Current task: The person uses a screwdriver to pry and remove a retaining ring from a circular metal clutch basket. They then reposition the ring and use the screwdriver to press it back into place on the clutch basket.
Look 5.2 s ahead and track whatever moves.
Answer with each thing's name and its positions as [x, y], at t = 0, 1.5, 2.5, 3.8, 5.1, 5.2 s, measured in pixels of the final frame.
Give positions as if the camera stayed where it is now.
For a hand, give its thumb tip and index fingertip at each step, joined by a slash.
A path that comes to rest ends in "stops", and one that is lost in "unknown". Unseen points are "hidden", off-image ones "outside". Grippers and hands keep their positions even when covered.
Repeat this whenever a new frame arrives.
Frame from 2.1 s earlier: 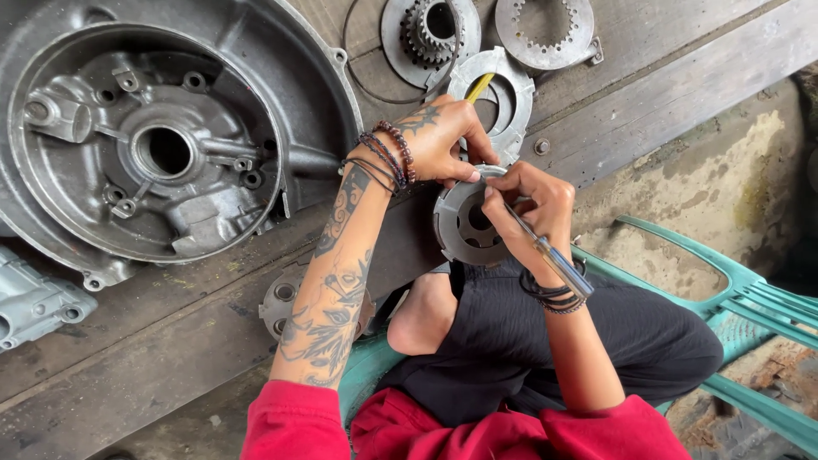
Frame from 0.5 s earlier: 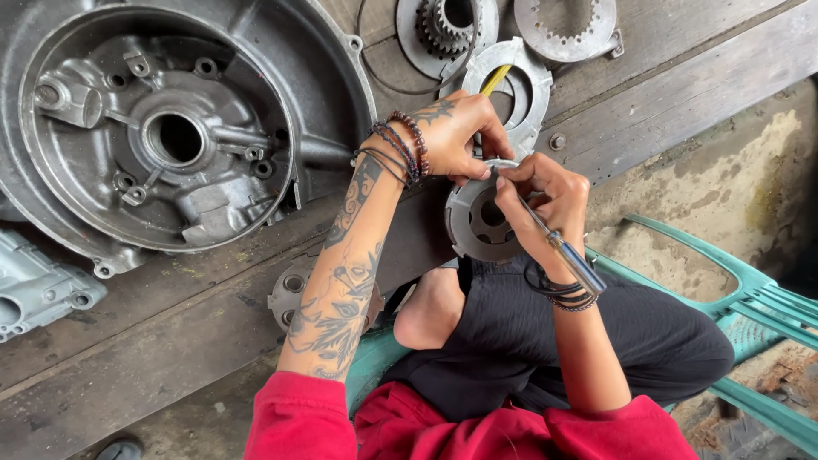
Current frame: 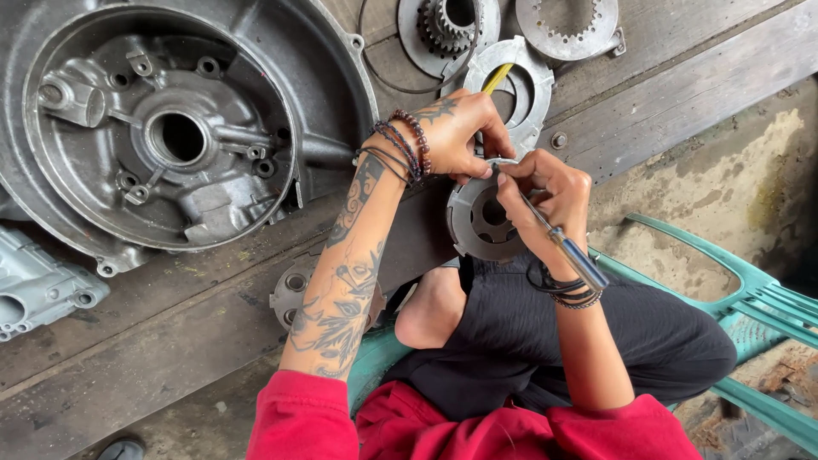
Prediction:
blue-handled screwdriver: [557, 235] [560, 234] [569, 260] [571, 242] [571, 248] [565, 243]
left hand: [485, 165]/[508, 158] [487, 168]/[505, 163] [486, 171]/[508, 167] [489, 185]/[506, 160] stops
right hand: [512, 177]/[507, 178] [505, 174]/[511, 187] [512, 198]/[514, 208] [519, 189]/[514, 192] stops

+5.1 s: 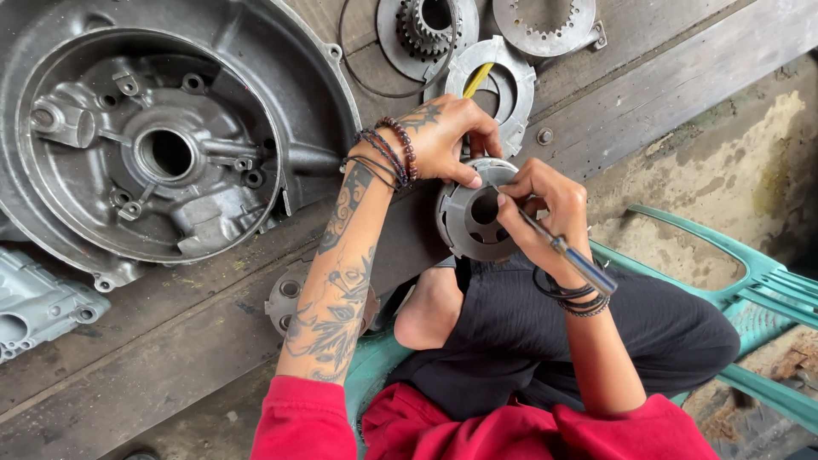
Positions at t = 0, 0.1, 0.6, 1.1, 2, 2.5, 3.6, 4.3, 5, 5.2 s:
blue-handled screwdriver: [560, 244] [554, 239] [555, 239] [558, 240] [552, 239] [545, 252] [540, 237] [542, 255] [573, 280] [536, 306]
right hand: [503, 190]/[504, 197] [503, 186]/[504, 193] [503, 187]/[504, 194] [503, 187]/[505, 195] [500, 187]/[512, 203] [498, 190]/[510, 206] [496, 182]/[506, 196] [496, 193]/[506, 207] [540, 208]/[544, 210] [511, 237]/[514, 234]

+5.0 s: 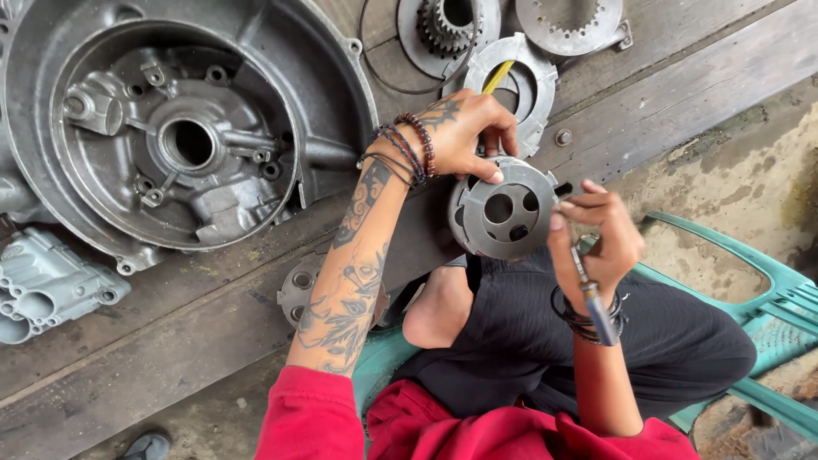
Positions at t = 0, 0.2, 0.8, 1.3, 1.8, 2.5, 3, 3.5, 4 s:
blue-handled screwdriver: [587, 284] [548, 308] [559, 297] [554, 275] [576, 259] [568, 240] [567, 248] [573, 239] [573, 237]
tabbed metal clutch ring: [509, 211] [512, 205] [510, 207] [492, 218] [508, 205] [499, 209] stops
left hand: [497, 182]/[506, 157] [498, 173]/[505, 156] [498, 176]/[506, 154] [507, 166]/[506, 155] [491, 185]/[506, 154] stops
right hand: [556, 209]/[560, 211] [525, 237]/[528, 234] [530, 228]/[530, 223] [492, 221]/[495, 213] [539, 194]/[538, 191] [518, 188]/[519, 185] stops

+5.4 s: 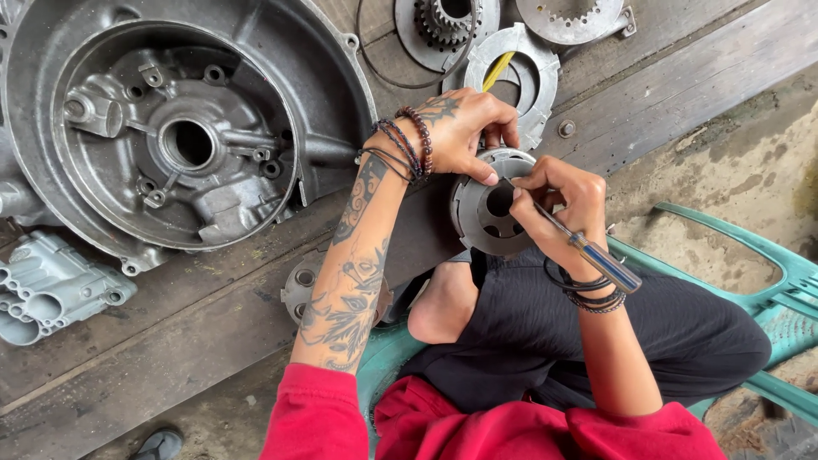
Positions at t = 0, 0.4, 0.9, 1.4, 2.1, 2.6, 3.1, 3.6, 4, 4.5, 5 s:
blue-handled screwdriver: [576, 239] [577, 228] [573, 234] [562, 248] [602, 276] [651, 310] [638, 212] [618, 67] [628, 48] stops
tabbed metal clutch ring: [501, 204] [502, 203] [500, 202] [502, 202] [505, 206] [511, 184] [513, 192] [510, 185] [514, 191] [514, 191] [547, 186]
yellow utility knife: [497, 70] [497, 70] [497, 70] [497, 70] [497, 70] [497, 70] [497, 70] [497, 70] [461, 129] [486, 75] [542, 97]
left hand: [493, 182]/[509, 149] [490, 184]/[508, 151] [489, 184]/[507, 149] [491, 183]/[507, 148] [495, 179]/[509, 147] [496, 156]/[503, 134] [492, 173]/[490, 143] [514, 156]/[486, 139] outside/[476, 32] outside/[469, 17] outside/[482, 33]
right hand: [520, 184]/[517, 187] [523, 180]/[525, 191] [519, 183]/[525, 196] [515, 184]/[522, 197] [540, 203]/[537, 207] [621, 248]/[619, 241] [627, 142]/[642, 139] [671, 22]/[667, 8] [476, 126]/[478, 127] [458, 114]/[450, 130] [556, 110]/[562, 104]

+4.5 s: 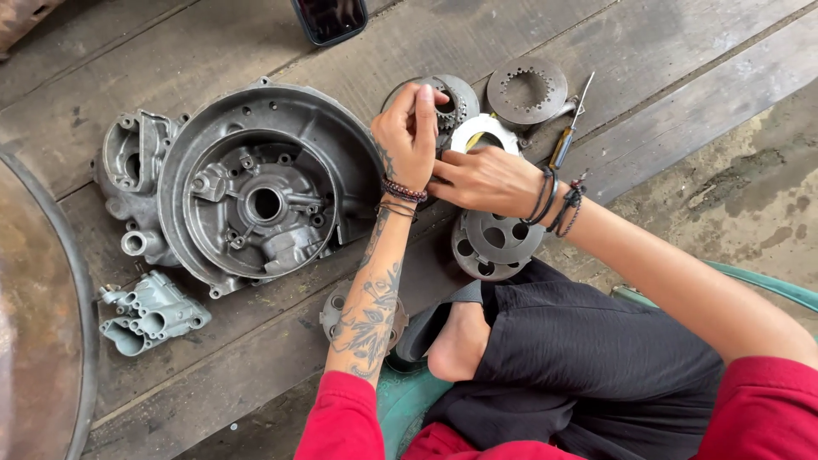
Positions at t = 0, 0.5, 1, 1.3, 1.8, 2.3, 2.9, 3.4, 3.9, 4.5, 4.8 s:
tabbed metal clutch ring: [502, 230] [519, 218] [523, 197] [538, 198] [502, 238] [498, 238] [492, 238] [495, 239] [502, 240] [499, 239] [495, 243]
yellow utility knife: [470, 146] [504, 154] [562, 211] [565, 236] [536, 266] [526, 234] [591, 268] [590, 220] [415, 53] [447, 55] [567, 187]
left hand: [425, 89]/[444, 109] [442, 97]/[455, 117] [498, 167]/[480, 160] [499, 179]/[491, 167] [482, 227]/[480, 200] [480, 228]/[477, 199] [483, 221]/[498, 194] [484, 217]/[498, 196] [489, 219]/[504, 197] [484, 220]/[503, 199] [481, 220]/[507, 202]
right hand: [451, 173]/[446, 184] [510, 160]/[514, 156] [528, 224]/[547, 202] [527, 238]/[531, 223] [507, 269]/[505, 238] [528, 246]/[499, 216] [570, 256]/[544, 223] [565, 211]/[558, 184] [384, 61]/[401, 56] [424, 82]/[451, 47] [534, 189]/[556, 194]

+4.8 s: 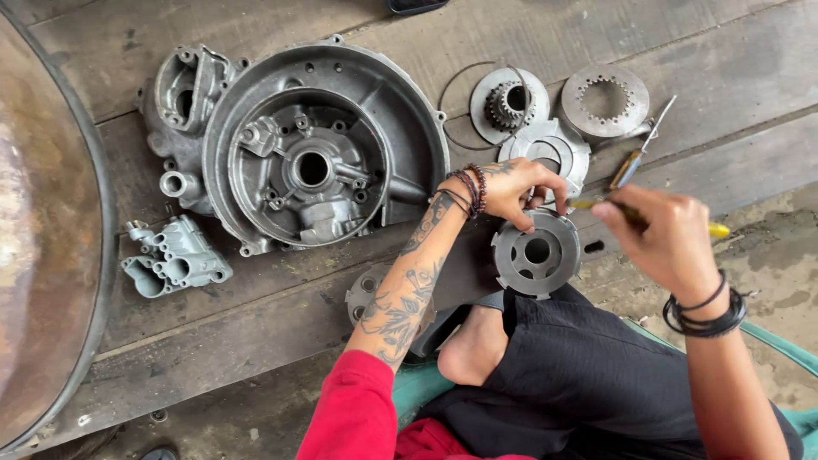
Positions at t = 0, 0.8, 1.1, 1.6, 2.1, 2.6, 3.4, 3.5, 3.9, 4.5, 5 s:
blue-handled screwdriver: [642, 148] [642, 148] [642, 148] [642, 148] [671, 199] [678, 292] [595, 284] [595, 282] [595, 289] stops
tabbed metal clutch ring: [533, 254] [533, 255] [532, 252] [533, 250] [534, 251] [527, 251] [518, 258] stops
yellow utility knife: [645, 216] [646, 238] [670, 227] [713, 121] [694, 155] stops
left hand: [527, 229]/[559, 216] [526, 230]/[547, 215] [523, 229]/[544, 220] [519, 227]/[556, 208] [542, 230]/[560, 207] [530, 232]/[565, 203] [526, 241]/[561, 200] [523, 246]/[561, 200] [531, 237]/[554, 210] stops
right hand: [595, 208]/[615, 218] [570, 235]/[602, 242] [584, 226]/[615, 232] [683, 132]/[709, 111] [670, 217]/[656, 193] [700, 285]/[681, 277] [564, 245]/[564, 238] [561, 247]/[562, 244] [556, 249]/[561, 249] [554, 247]/[555, 252] [553, 245]/[556, 253]

